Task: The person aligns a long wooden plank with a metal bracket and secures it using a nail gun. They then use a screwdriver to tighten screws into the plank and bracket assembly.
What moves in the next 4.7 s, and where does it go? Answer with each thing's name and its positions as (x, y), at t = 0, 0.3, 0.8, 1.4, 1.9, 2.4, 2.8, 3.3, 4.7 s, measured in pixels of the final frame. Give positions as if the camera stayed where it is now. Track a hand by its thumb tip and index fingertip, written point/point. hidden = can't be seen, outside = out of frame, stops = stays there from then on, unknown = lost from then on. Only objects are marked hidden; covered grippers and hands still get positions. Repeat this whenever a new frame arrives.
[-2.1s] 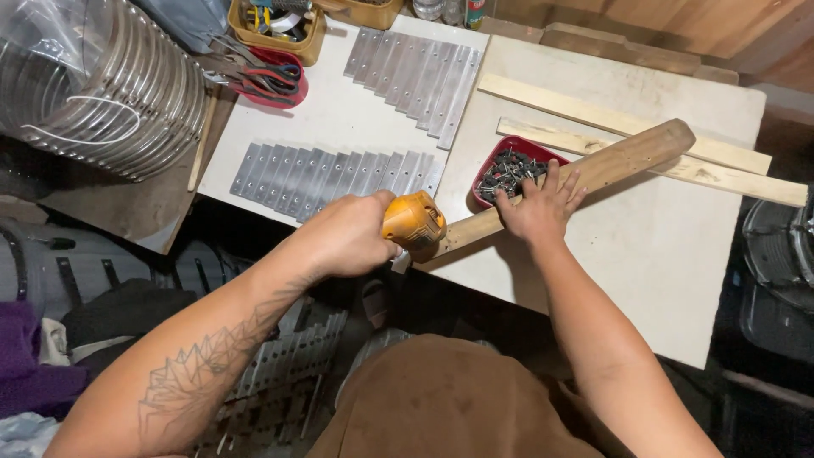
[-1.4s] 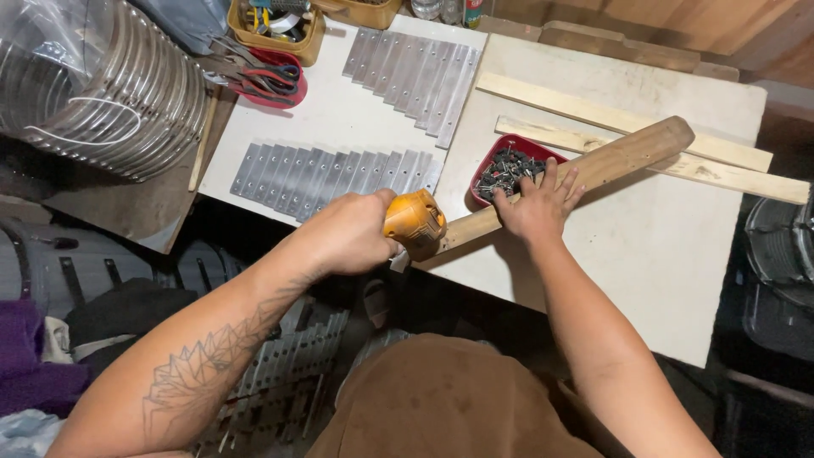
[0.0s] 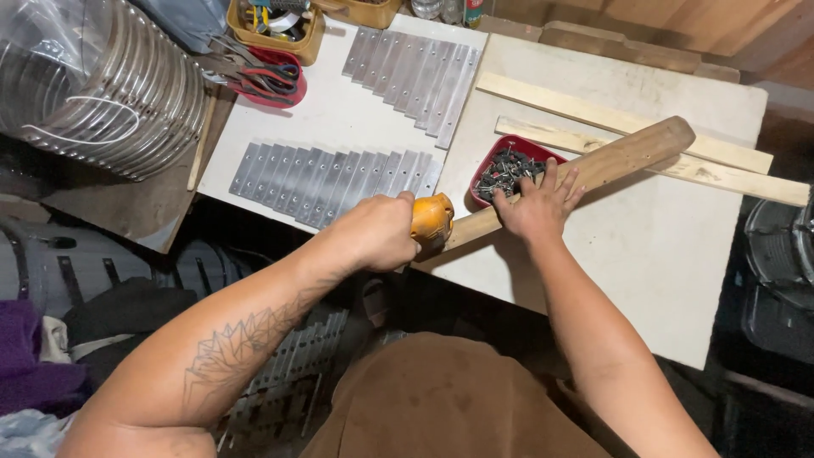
orange power drill: (429, 220) (427, 217) (429, 222) (430, 220) (427, 217) (429, 221) (428, 219) (429, 220) (402, 224)
left hand: (410, 246)/(404, 215) (408, 242)/(400, 209) (416, 249)/(403, 214) (416, 247)/(403, 216) (418, 247)/(399, 214) (421, 250)/(400, 218) (420, 248)/(397, 214) (422, 250)/(401, 218) (389, 257)/(375, 217)
right hand: (496, 192)/(519, 186) (497, 192)/(519, 186) (497, 192)/(519, 184) (496, 193)/(519, 187) (495, 193)/(520, 185) (497, 193)/(521, 185) (496, 192)/(520, 185) (496, 193)/(520, 186) (521, 234)/(516, 191)

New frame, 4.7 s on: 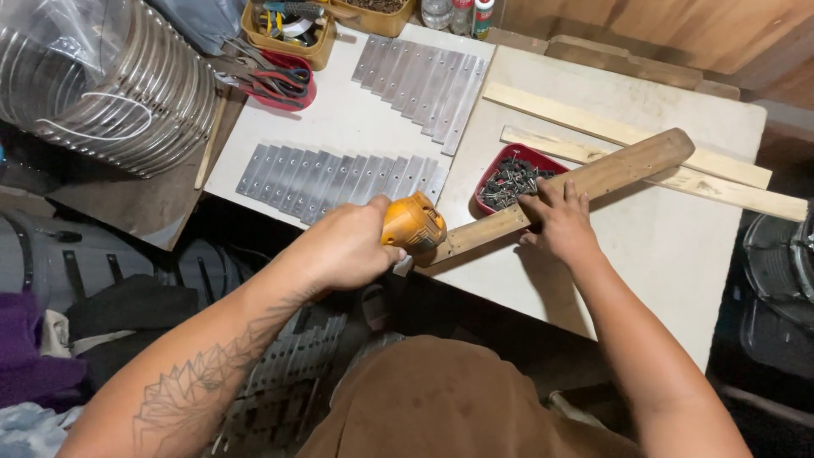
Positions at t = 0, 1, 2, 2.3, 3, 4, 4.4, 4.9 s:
orange power drill: (412, 225) (410, 222) (415, 221) (424, 223) (428, 215) (429, 223) stops
left hand: (398, 257)/(385, 219) (398, 254)/(383, 211) (405, 254)/(389, 218) (411, 253)/(397, 220) (422, 247)/(397, 214) (420, 247)/(400, 220) stops
right hand: (524, 241)/(520, 199) (502, 207)/(504, 183) stops

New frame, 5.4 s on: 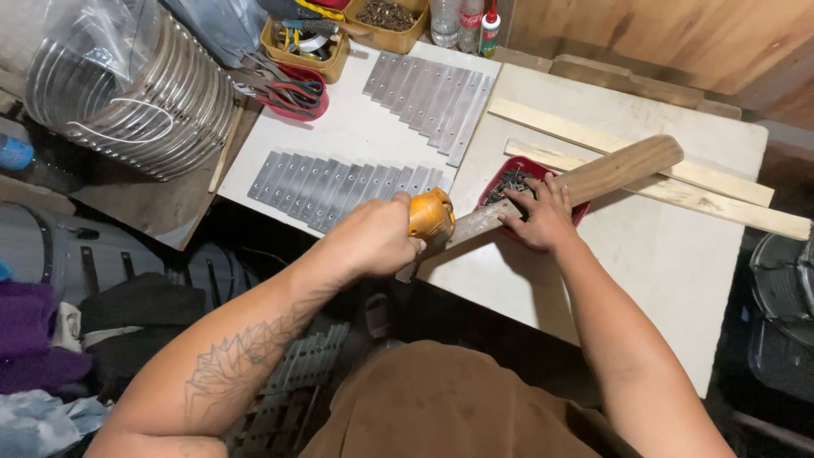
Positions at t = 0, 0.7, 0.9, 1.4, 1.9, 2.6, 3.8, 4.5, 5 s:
orange power drill: (430, 216) (424, 222) (423, 221) (431, 227) (431, 227) (419, 228) (141, 256) (144, 231) (148, 220)
long brown wooden plank with rounded ends: (561, 192) (560, 192) (560, 192) (561, 191) (561, 191) (560, 194) (543, 201) (547, 213) (548, 213)
left hand: (421, 244)/(401, 214) (417, 251)/(395, 220) (416, 250)/(395, 222) (425, 255)/(403, 227) (425, 255)/(402, 228) (412, 259)/(389, 226) (138, 259)/(154, 258) (143, 231)/(153, 238) (149, 218)/(173, 225)
right hand: (501, 215)/(505, 191) (500, 215)/(505, 190) (500, 216)/(505, 191) (500, 216)/(505, 191) (500, 216)/(504, 191) (498, 216)/(504, 192) (505, 217)/(534, 194) (528, 221)/(547, 202) (531, 217)/(552, 198)

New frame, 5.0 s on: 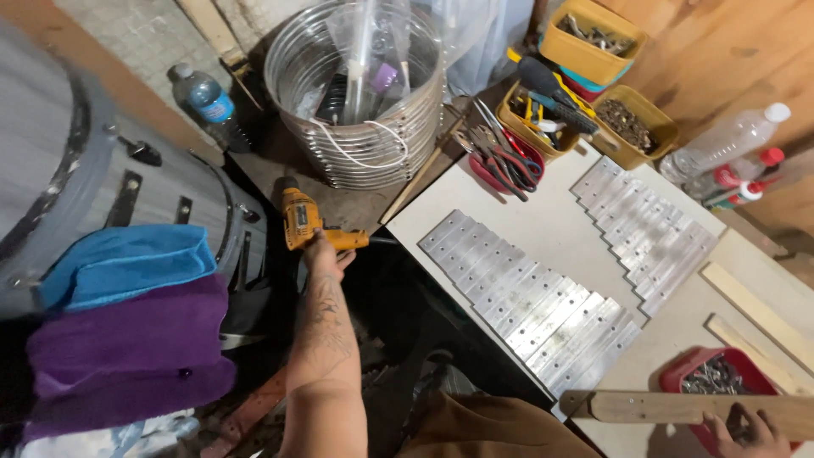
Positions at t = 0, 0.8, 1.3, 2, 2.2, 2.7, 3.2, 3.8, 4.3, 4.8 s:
long brown wooden plank with rounded ends: (731, 411) (769, 417) (764, 417) (796, 386) (797, 386) outside outside outside (812, 392) outside
red square tub of screws: (719, 385) (753, 401) (751, 409) (783, 388) stops
left hand: (315, 227)/(325, 237) (323, 220)/(322, 252) (539, 343)/(527, 331) (668, 375)/(660, 364) (695, 368)/(681, 357) (700, 369)/(684, 366) (723, 435)/(724, 427) (714, 434)/(725, 433) (710, 440)/(700, 429) outside/(708, 445)
right hand: (711, 406)/(748, 402) (712, 418)/(739, 417) (721, 424)/(710, 422) (781, 420)/(750, 412) (751, 422)/(723, 418) (705, 454)/(681, 436) (688, 445)/(676, 423) (688, 444)/(677, 424) (660, 432)/(651, 419) (671, 439)/(660, 425)

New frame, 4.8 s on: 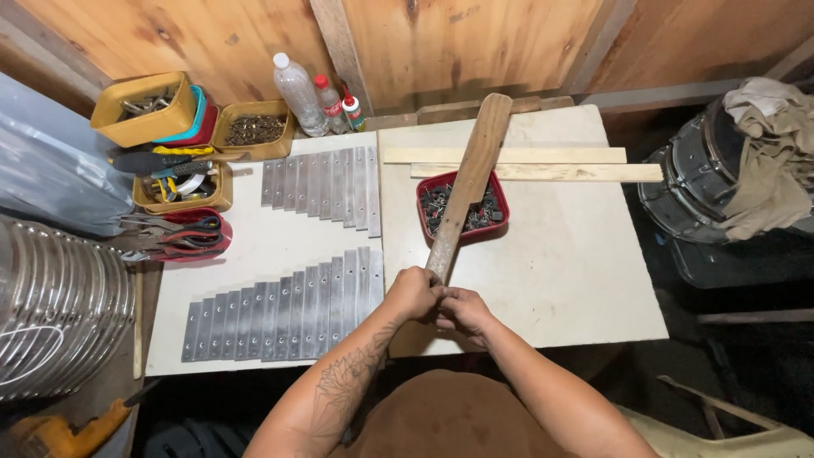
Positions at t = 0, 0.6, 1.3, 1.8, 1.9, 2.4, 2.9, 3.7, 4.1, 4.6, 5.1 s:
long brown wooden plank with rounded ends: (464, 196) (462, 197) (463, 198) (462, 196) (460, 197) (455, 199) (456, 197) (449, 200) (450, 199) (460, 200) (448, 199)
left hand: (445, 292)/(439, 290) (434, 293)/(429, 290) (432, 289)/(426, 292) (431, 295)/(425, 287) (425, 295)/(419, 280) (337, 318)/(331, 313) (210, 284)/(222, 297) (188, 244)/(190, 251) (160, 233)/(171, 242) (133, 216)/(129, 217) (91, 204)/(85, 198)
right hand: (436, 303)/(435, 298) (434, 300)/(434, 297) (434, 301)/(433, 294) (434, 298)/(438, 290) (435, 298)/(446, 280) (433, 295)/(430, 286) (440, 294)/(448, 289) (442, 295)/(455, 295) (443, 296)/(452, 295) (461, 303)/(462, 291) (448, 298)/(452, 290)

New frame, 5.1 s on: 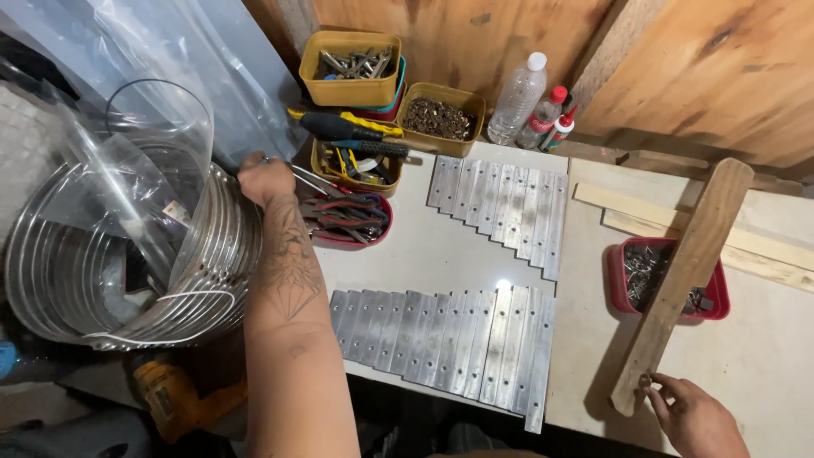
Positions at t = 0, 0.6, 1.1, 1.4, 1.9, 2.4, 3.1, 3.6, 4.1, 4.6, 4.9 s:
long brown wooden plank with rounded ends: (682, 280) (685, 284) (713, 294) (713, 294) (773, 314) outside outside stops
black and yellow screwdriver: (318, 182) (333, 181) (543, 323) (673, 363) outside outside outside outside outside outside hidden
left hand: (270, 162)/(264, 153) (284, 138)/(279, 127) (461, 267)/(460, 262) (563, 343)/(554, 336) (646, 399)/(638, 394) (655, 373)/(619, 362) (607, 386)/(577, 367) (615, 384)/(582, 362) (760, 371)/(735, 333) outside outside
right hand: (650, 391)/(648, 379) (648, 399)/(653, 382) (582, 383)/(591, 341) (724, 369)/(741, 349) outside outside outside outside outside (778, 345)/(795, 352) (758, 364)/(764, 354)

